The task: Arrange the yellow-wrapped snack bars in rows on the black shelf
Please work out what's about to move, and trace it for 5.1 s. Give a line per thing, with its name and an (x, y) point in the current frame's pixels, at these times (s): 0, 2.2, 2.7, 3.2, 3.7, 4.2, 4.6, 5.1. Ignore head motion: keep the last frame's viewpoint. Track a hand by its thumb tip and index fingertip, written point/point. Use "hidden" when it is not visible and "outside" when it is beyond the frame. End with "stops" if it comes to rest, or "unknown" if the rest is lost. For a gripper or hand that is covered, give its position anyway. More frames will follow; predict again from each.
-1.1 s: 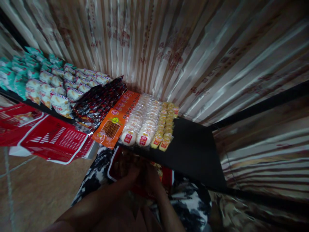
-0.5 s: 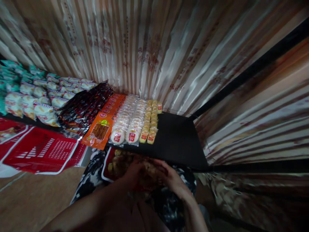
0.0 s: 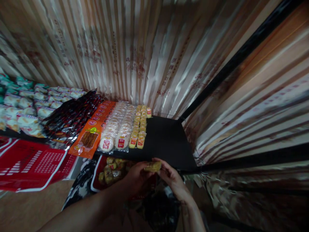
yellow-wrapped snack bar: (153, 167) (150, 114) stops
right hand: (158, 171)/(154, 160) (152, 118)/(152, 115) unknown

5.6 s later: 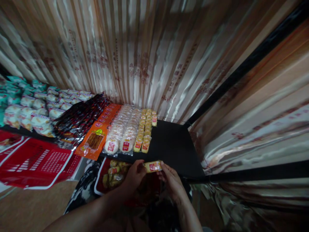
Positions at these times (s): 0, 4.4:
yellow-wrapped snack bar: (153, 167) (155, 122)
left hand: (145, 168)/(144, 162) (116, 169)/(119, 166)
right hand: (160, 162)/(156, 166) (126, 175)/(123, 170)

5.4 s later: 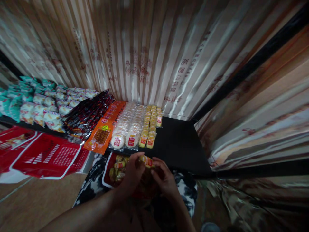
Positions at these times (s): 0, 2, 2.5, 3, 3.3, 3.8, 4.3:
yellow-wrapped snack bar: (146, 161) (159, 124) stops
right hand: (153, 169)/(152, 164) (163, 130)/(163, 127) unknown

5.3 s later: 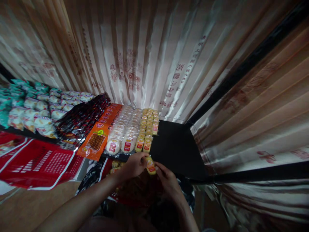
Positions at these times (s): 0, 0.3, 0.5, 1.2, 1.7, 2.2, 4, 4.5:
yellow-wrapped snack bar: (150, 166) (158, 160) (162, 156) (159, 133) stops
left hand: (145, 161)/(149, 156) (155, 157)/(159, 152) (159, 154)/(162, 148) (165, 146)/(160, 138) (161, 144)/(159, 137) unknown
right hand: (156, 167)/(153, 163) (161, 167)/(159, 159) (162, 162)/(161, 155) (159, 137)/(159, 135) (158, 138)/(158, 135) (159, 140)/(158, 134) (125, 169)/(122, 167) (130, 177)/(127, 173)

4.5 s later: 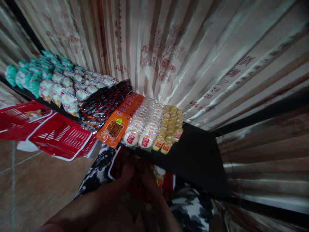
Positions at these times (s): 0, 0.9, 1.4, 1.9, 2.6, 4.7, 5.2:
yellow-wrapped snack bar: hidden (175, 167) (183, 148) (178, 144) (177, 141) stops
right hand: (141, 171)/(138, 165) (172, 176)/(172, 172) (181, 153)/(182, 151) (179, 147)/(179, 143) (182, 150)/(180, 144) (141, 186)/(134, 176) (142, 170)/(143, 165)

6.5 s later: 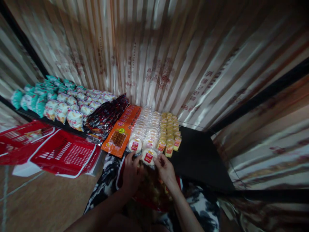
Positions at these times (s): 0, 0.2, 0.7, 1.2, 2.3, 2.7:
round white rice cracker packet: (149, 157) (148, 153) (148, 151) stops
left hand: (139, 165)/(141, 156) (140, 161)/(140, 151) (140, 157)/(139, 148) (139, 156)/(138, 147) (138, 152)/(138, 147) (136, 153)/(138, 147)
right hand: (154, 158)/(156, 159) (153, 153)/(154, 155) (155, 151)/(155, 149) (155, 151)/(156, 149) (150, 152)/(149, 148) (147, 154)/(148, 152)

